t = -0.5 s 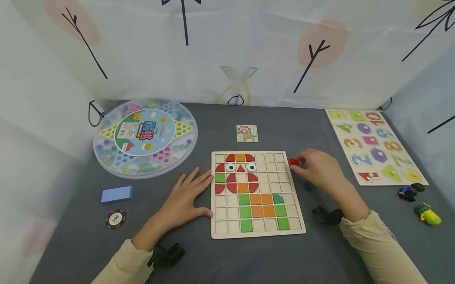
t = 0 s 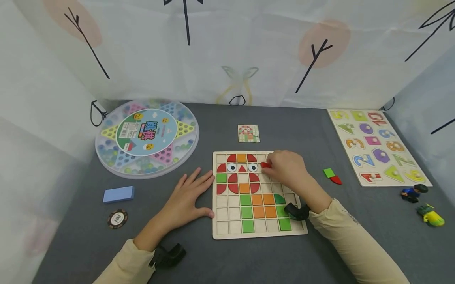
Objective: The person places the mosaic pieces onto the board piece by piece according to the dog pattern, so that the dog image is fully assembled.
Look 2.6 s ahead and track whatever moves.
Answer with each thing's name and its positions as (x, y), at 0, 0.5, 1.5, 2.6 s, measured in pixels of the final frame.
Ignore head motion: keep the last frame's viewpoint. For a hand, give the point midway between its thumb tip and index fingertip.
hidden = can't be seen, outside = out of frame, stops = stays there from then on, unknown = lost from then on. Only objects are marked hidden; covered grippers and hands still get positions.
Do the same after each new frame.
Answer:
green square mosaic piece: (329, 173) (329, 173) (325, 170) (265, 177)
right hand: (264, 171) (261, 171) (318, 170) (297, 175)

